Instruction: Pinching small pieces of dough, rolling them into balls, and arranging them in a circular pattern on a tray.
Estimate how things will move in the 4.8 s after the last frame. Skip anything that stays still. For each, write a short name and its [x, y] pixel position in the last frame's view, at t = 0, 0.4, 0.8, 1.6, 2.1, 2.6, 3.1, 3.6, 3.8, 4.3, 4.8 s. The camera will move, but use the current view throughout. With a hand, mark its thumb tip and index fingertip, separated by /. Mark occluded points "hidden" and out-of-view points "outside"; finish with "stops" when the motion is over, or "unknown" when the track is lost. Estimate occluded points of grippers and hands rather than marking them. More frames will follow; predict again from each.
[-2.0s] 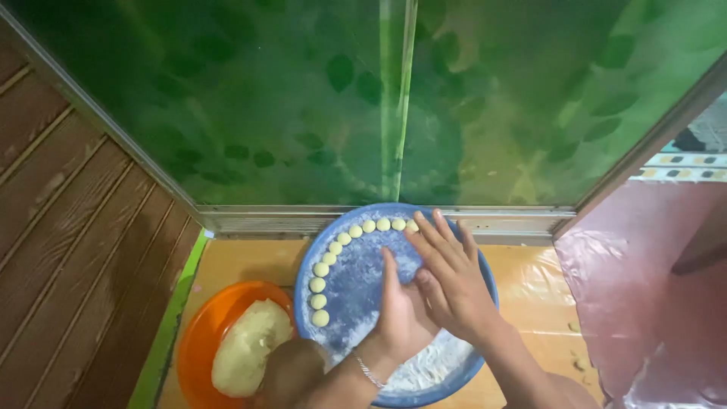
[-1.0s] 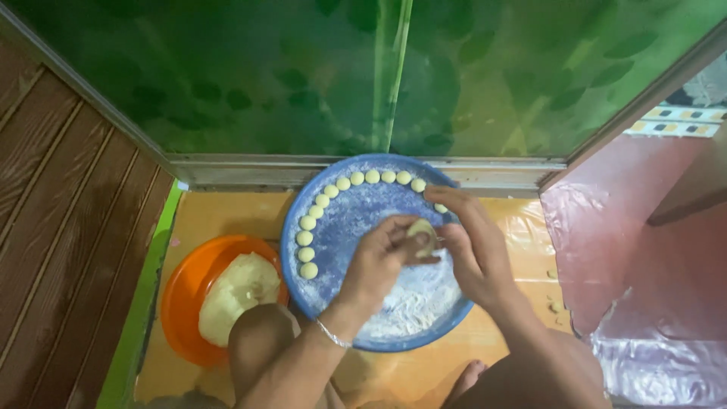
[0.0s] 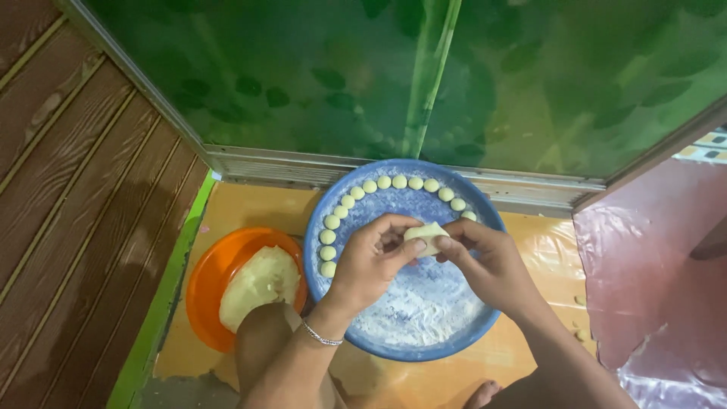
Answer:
flattened piece of pale dough: [426, 239] [425, 240] [427, 248] [430, 250] [437, 253] [435, 251] [435, 251] [433, 260] [442, 253] [444, 243] [432, 246]
left hand: [425, 244]/[422, 225] [438, 256]/[422, 214] [433, 249]/[435, 237] [432, 247]/[439, 219] [438, 249]/[440, 235] [432, 240]/[430, 236] [434, 247]/[436, 229] [440, 255]/[443, 246] [430, 246]/[430, 227] [441, 244]/[441, 253] [428, 248]/[440, 239]
right hand: [437, 239]/[431, 242] [441, 236]/[445, 265] [446, 239]/[460, 260] [440, 245]/[445, 293] [437, 250]/[439, 288] [439, 244]/[443, 291] [435, 247]/[443, 280] [434, 253]/[447, 294] [444, 246]/[452, 292] [451, 237]/[445, 295] [445, 242]/[447, 282]

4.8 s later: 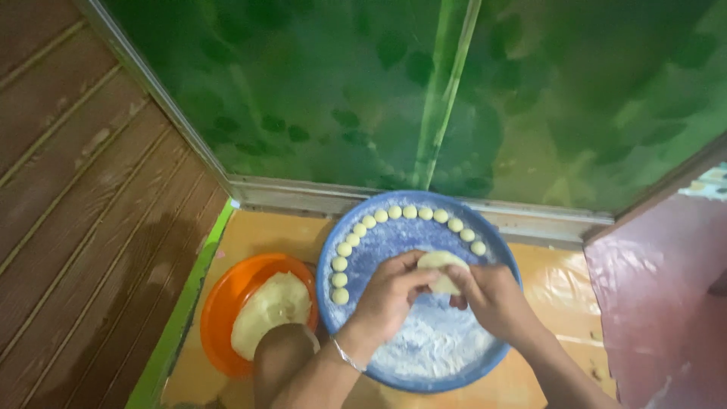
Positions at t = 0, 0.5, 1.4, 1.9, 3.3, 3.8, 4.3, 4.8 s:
flattened piece of pale dough: [442, 272] [442, 273] [446, 277] [442, 276] [448, 281] [456, 271] [455, 279] [472, 262]
left hand: [438, 273]/[449, 265] [449, 277]/[446, 257] [447, 288]/[447, 276] [441, 274]/[435, 269] [437, 277]/[427, 236] [436, 272]/[438, 261] [439, 280]/[439, 269] [415, 255]/[417, 241]
right hand: [454, 268]/[457, 308] [451, 265]/[451, 308] [450, 271]/[452, 294] [452, 277]/[446, 299] [451, 281]/[454, 327] [452, 272]/[446, 289] [436, 296]/[439, 273] [461, 264]/[459, 255]

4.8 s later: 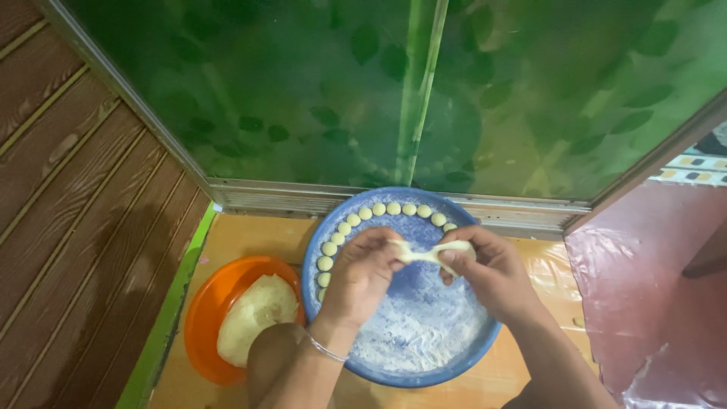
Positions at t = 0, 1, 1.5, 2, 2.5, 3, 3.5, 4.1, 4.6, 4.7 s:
flattened piece of pale dough: [452, 253] [561, 230] [462, 243] [453, 251] [445, 248] [454, 254] [460, 246] [454, 238] [454, 252] [453, 254]
left hand: [397, 248]/[398, 234] [370, 188]/[371, 178] [451, 226]/[456, 219] [448, 237]/[442, 221] [429, 221]/[430, 211] [456, 249]/[452, 245] [463, 249]/[459, 236] [452, 239]/[450, 248] [449, 240]/[449, 262] [448, 242]/[445, 262]
right hand: [443, 256]/[440, 247] [569, 233]/[558, 220] [473, 230]/[461, 223] [460, 237]/[456, 235] [454, 250]/[448, 233] [463, 247]/[459, 238] [458, 243]/[456, 255] [460, 259]/[447, 226] [463, 245]/[444, 268] [458, 244]/[446, 269]

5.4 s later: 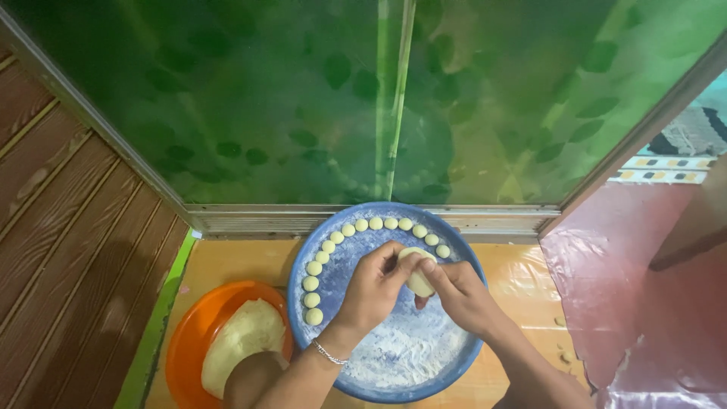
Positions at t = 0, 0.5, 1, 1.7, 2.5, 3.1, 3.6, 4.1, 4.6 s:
flattened piece of pale dough: [418, 272] [416, 269] [415, 269] [412, 280] [415, 282] [410, 279] [428, 272] [416, 274] [426, 288]
left hand: [420, 255]/[415, 271] [417, 258]/[403, 268] [416, 259]/[409, 266] [422, 263]/[416, 284] [422, 252]/[418, 272] [419, 271]/[413, 280] [416, 267]/[413, 269] [409, 262]/[410, 245] [421, 265]/[424, 281]
right hand: [424, 261]/[415, 307] [433, 256]/[429, 308] [425, 265]/[426, 314] [430, 271]/[413, 298] [439, 262]/[427, 290] [439, 259]/[411, 263] [440, 261]/[452, 289] [423, 264]/[429, 294] [436, 271]/[449, 295]

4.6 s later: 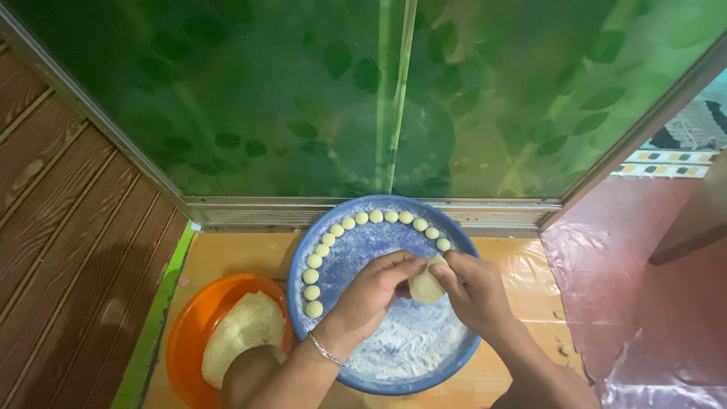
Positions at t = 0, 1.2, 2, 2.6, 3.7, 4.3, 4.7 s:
flattened piece of pale dough: [427, 281] [418, 264] [420, 281] [411, 275] [415, 283] [412, 282] [418, 297]
left hand: [422, 257]/[425, 274] [409, 241]/[414, 248] [423, 259]/[428, 266] [406, 249]/[414, 255] [407, 249]/[409, 252] [408, 251]/[412, 252] [420, 263]/[423, 268]
right hand: [438, 263]/[450, 287] [465, 249]/[421, 248] [437, 250]/[425, 262] [430, 258]/[417, 259] [447, 255]/[408, 260] [440, 255]/[412, 263] [419, 266]/[413, 278]

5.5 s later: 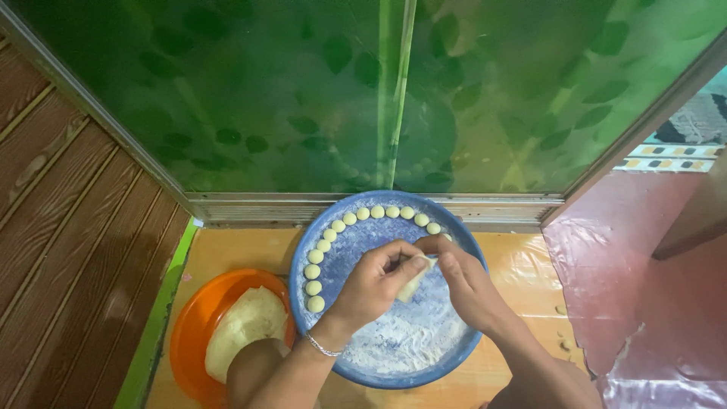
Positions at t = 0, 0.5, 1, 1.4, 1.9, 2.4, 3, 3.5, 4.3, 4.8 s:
flattened piece of pale dough: [413, 278] [430, 272] [423, 261] [433, 271] [421, 271] [413, 281] [410, 294] [413, 275] [427, 266] [410, 259]
left hand: [423, 260]/[427, 267] [423, 269]/[420, 258] [423, 267]/[419, 259] [421, 256]/[421, 255] [411, 247]/[419, 257] [412, 247]/[414, 257] [414, 245]/[413, 286] [413, 247]/[416, 265] [408, 243]/[414, 262] [395, 237]/[403, 251]
right hand: [444, 246]/[409, 250] [451, 237]/[426, 237] [436, 247]/[431, 256] [451, 244]/[442, 245] [432, 256]/[429, 254] [430, 260]/[424, 274] [423, 265]/[413, 260] [448, 239]/[423, 234] [454, 244]/[434, 252] [421, 260]/[423, 262]

